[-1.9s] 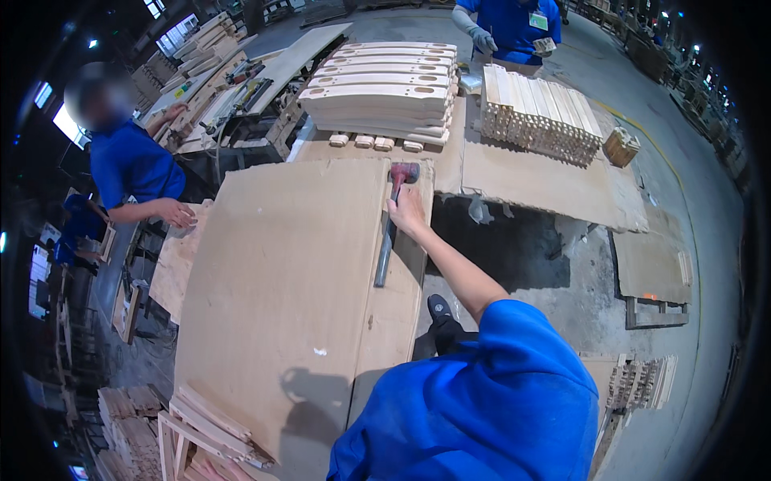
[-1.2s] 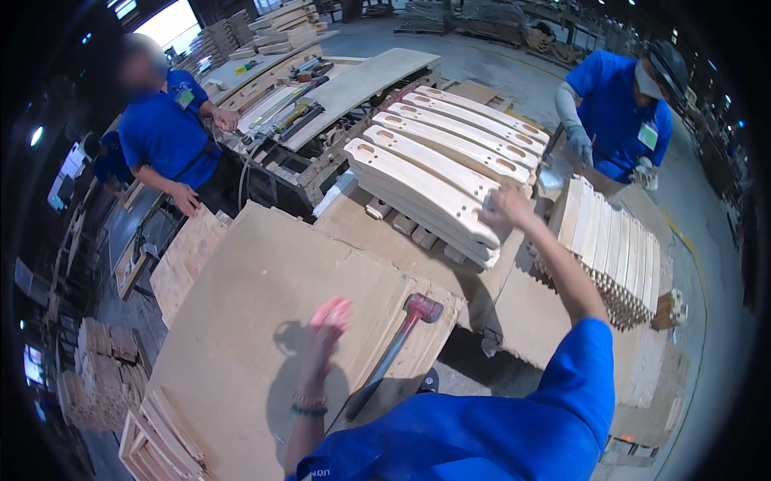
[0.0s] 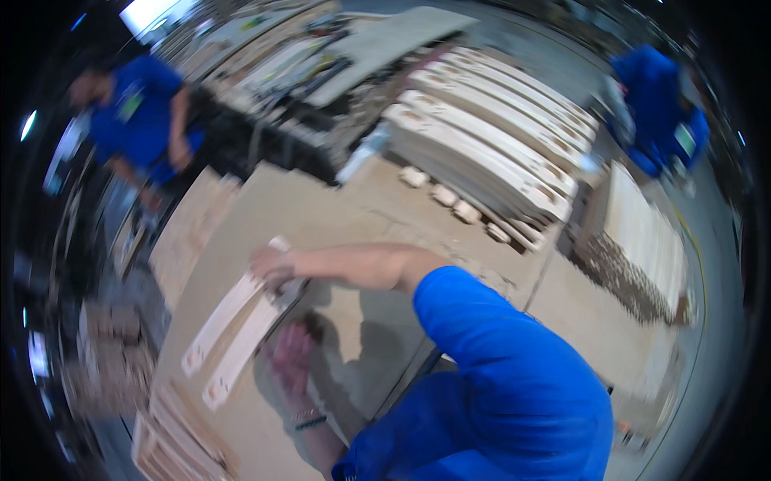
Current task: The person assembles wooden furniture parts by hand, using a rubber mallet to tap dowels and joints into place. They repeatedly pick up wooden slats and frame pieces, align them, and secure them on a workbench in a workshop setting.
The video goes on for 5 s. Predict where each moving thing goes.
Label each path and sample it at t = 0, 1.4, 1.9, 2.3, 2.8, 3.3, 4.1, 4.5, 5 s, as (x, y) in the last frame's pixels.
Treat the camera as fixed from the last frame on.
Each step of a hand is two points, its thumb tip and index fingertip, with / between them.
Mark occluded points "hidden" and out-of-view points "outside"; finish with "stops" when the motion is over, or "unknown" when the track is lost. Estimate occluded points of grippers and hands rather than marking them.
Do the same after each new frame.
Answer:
curved slotted wooden slat: (229, 307) (215, 324) stops
curved slotted wooden slat: hidden (467, 207) (270, 375) (246, 374) (226, 390) stops
curved slotted wooden slat: hidden (474, 230) (327, 392) (283, 382) (287, 369) (273, 365) stops
pinkish curved slotted wooden slat: (530, 79) (530, 79) (530, 79) (530, 79) (530, 79) (472, 71) (496, 121) (507, 211) (313, 336)
curved slotted wooden slat: (518, 89) (518, 89) (518, 89) (518, 89) (518, 89) (464, 84) (478, 134) (495, 228) (338, 372)
left hand: (260, 345)/(290, 325) (461, 212)/(488, 211) (335, 409)/(318, 377) (271, 391)/(273, 370) (274, 386)/(287, 378) (305, 379)/(317, 374) (393, 269)/(409, 264) (488, 204)/(521, 207) (376, 371)/(386, 348)
right hand: (269, 291)/(264, 279) (554, 296)/(570, 274) (408, 332)/(379, 309) (319, 323)/(302, 305) (316, 286)/(305, 269) (529, 105)/(532, 90) (519, 190)/(539, 189) (556, 293)/(576, 284) (478, 323)/(457, 296)

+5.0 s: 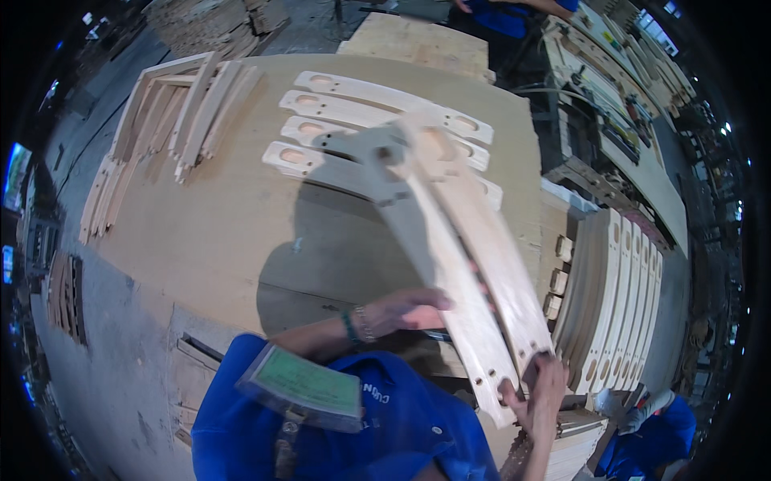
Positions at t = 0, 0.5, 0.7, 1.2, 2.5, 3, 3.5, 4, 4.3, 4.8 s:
red rubber mallet with dark handle: (458, 339) (458, 339) (458, 339) (462, 345) (472, 363) (474, 362) (471, 359) (471, 359) (472, 356) (534, 279)
pinkish curved slotted wooden slat: (488, 240) (349, 213) (357, 216) (376, 211) stops
curved slotted wooden slat: (443, 271) (341, 249) (345, 251) (364, 247) stops
U-shaped wooden frame: (178, 64) (178, 64) (178, 64) (178, 64) (188, 64) outside outside outside outside outside
left hand: (447, 307)/(465, 307) (345, 260)/(367, 250) (350, 256)/(369, 278) (359, 261)/(375, 280) (145, 102)/(136, 104) (181, 47)/(187, 44) (352, 10)/(347, 4) (357, 19)/(355, 15) (353, 20)/(350, 16) (353, 30)/(350, 23)
right hand: (507, 385)/(536, 361) (440, 280)/(447, 249) (442, 280)/(448, 252) (487, 344)/(483, 351) (488, 346)/(481, 349) (484, 349)/(476, 354) (480, 349)/(470, 353) (480, 350)/(470, 355) (480, 348)/(472, 352) (519, 275)/(511, 274)

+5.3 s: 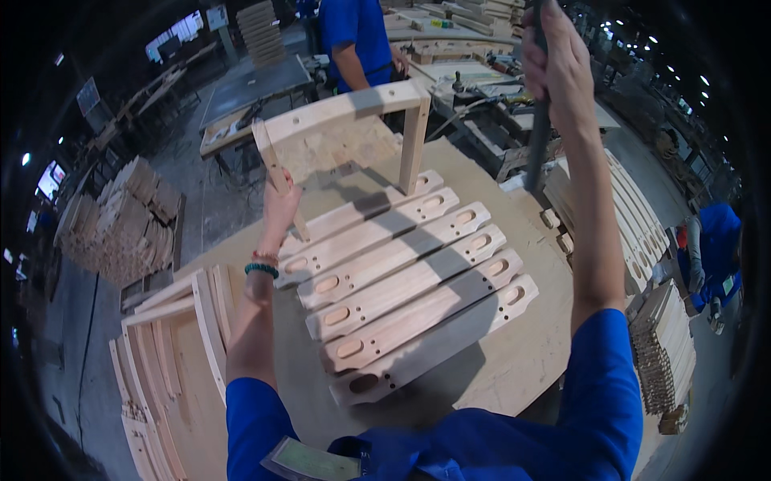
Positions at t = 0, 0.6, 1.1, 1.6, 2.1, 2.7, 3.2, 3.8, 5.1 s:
red rubber mallet with dark handle: (541, 60) (470, 190) (330, 146) (413, 242) (466, 286) (471, 322) (497, 346) (522, 346) (476, 151)
curved slotted wooden slat: (359, 210) (359, 210) (359, 210) (354, 209) (334, 204) (334, 204) (334, 204) hidden hidden
U-shaped wooden frame: (341, 106) (335, 113) (327, 120) (317, 95) (294, 145) (294, 145) (294, 145) hidden hidden
U-shaped wooden frame: (163, 295) (163, 295) (163, 295) (163, 295) (163, 295) (157, 303) (127, 143) (330, 111) (354, 120)
left hand: (295, 185)/(288, 177) (298, 185)/(291, 179) (298, 191)/(289, 182) (301, 182)/(286, 173) (231, 194)/(219, 179) (127, 346)/(128, 350) (90, 273)/(90, 260) (290, 192)/(284, 188) (305, 200)/(294, 201)
right hand: (546, 14)/(521, 31) (467, 181)/(474, 198) (283, 3)/(286, 31) (413, 236)/(417, 257) (464, 282)/(466, 299) (473, 322)/(475, 339) (494, 344)/(495, 359) (518, 346)/(515, 359) (465, 137)/(477, 160)

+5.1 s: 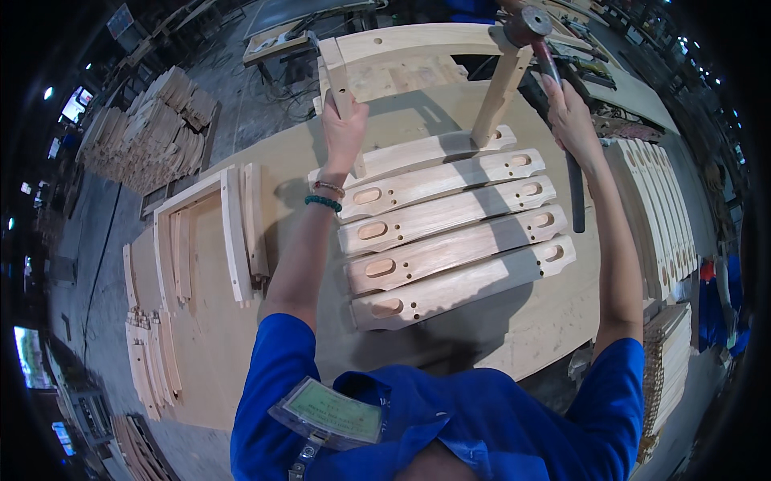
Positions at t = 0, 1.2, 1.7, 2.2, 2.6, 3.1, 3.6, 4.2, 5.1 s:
red rubber mallet with dark handle: (555, 94) (469, 176) (534, 263) (524, 284) (544, 303) (570, 322) (690, 184) (601, 133) (536, 226)
curved slotted wooden slat: (413, 154) (411, 146) (408, 130) stops
U-shaped wooden frame: (422, 38) (384, 15) (372, 71) stops
U-shaped wooden frame: (190, 192) (190, 192) (184, 189) (182, 166) (368, 18) (461, 39) (467, 59) (464, 63) (469, 59)
left hand: (362, 102)/(351, 101) (343, 74)/(323, 73) (173, 223)/(161, 228) (143, 237)/(143, 232) (295, 141)/(284, 130) (393, 121)/(383, 111) (394, 139)/(383, 128) (401, 139)/(391, 130) (399, 133)/(391, 130)
right hand: (548, 76)/(553, 104) (471, 178)/(473, 202) (534, 265)/(534, 284) (523, 283)/(520, 301) (545, 302)/(537, 319) (572, 320)/(560, 336) (711, 163)/(683, 154) (595, 117)/(587, 139) (539, 230)/(532, 254)

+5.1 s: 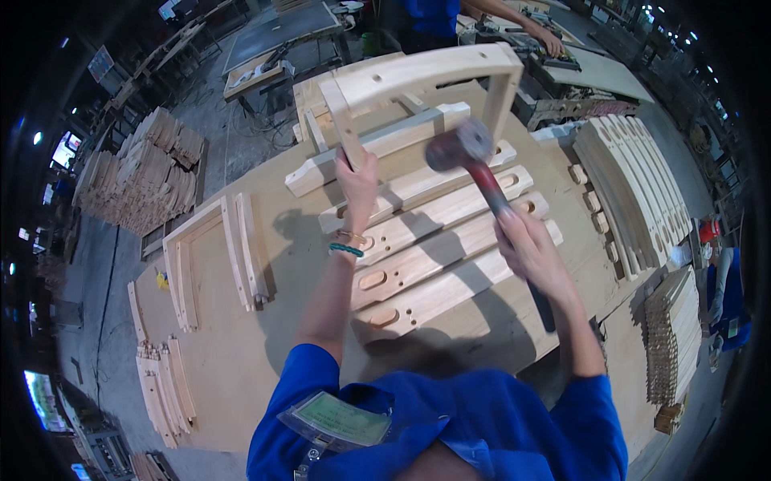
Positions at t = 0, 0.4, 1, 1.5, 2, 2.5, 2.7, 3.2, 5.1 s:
red rubber mallet with dark handle: (500, 210) (540, 272) (454, 231) (433, 216) (546, 292) (579, 328) (579, 329) (668, 202) (491, 149)
curved slotted wooden slat: (416, 184) (382, 149) (378, 137) stops
U-shaped wooden frame: (422, 67) (319, 50) (342, 86) stops
U-shaped wooden frame: (195, 216) (195, 216) (192, 221) (186, 222) (178, 142) (433, 59) (430, 65) (432, 91) (433, 83)
left hand: (366, 149)/(358, 147) (298, 89)/(288, 89) (174, 259)/(161, 267) (166, 268)/(164, 274) (147, 252)/(145, 245) (363, 160)/(354, 157) (369, 161)/(360, 157) (369, 177)/(359, 173) (394, 193)/(378, 172)
right hand: (503, 213)/(502, 238) (544, 275)/(541, 293) (452, 220)/(450, 242) (427, 204)/(430, 225) (548, 289)/(540, 308) (581, 327)/(567, 342) (583, 329)/(569, 344) (680, 191)/(653, 197) (507, 144)/(518, 173)

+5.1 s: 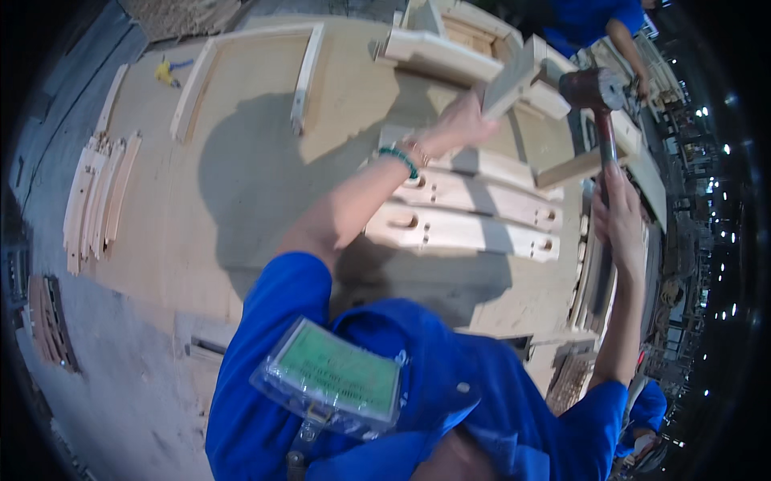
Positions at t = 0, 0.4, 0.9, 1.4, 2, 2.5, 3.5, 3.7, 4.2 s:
red rubber mallet with dark handle: (608, 159) (686, 219) (558, 249) (519, 266) (492, 295) (491, 281) (596, 302) (685, 290) (626, 209)
curved slotted wooden slat: (476, 165) (476, 165) (477, 155) (485, 71) stops
U-shaped wooden frame: (578, 84) (599, 111) (559, 43) (486, 11) (487, 12) (487, 12) (487, 12) (487, 12) hidden
U-shaped wooden frame: (265, 31) (265, 31) (265, 31) (265, 31) (262, 32) outside (563, 86) (572, 92) (555, 75)
left hand: (495, 122)/(492, 98) (494, 131)/(492, 105) (484, 78)/(476, 70) outside (213, 66)/(201, 70) (179, 65)/(181, 68) (474, 92)/(471, 80) (484, 99)/(483, 86) (485, 92)/(482, 82)
right hand: (624, 166)/(610, 187) (706, 176)/(684, 178) (565, 253)/(546, 272) (523, 269)/(508, 282) (494, 292)/(484, 311) (496, 281)/(481, 298) (600, 305)/(582, 310) (698, 282)/(679, 269) (637, 182)/(622, 196)

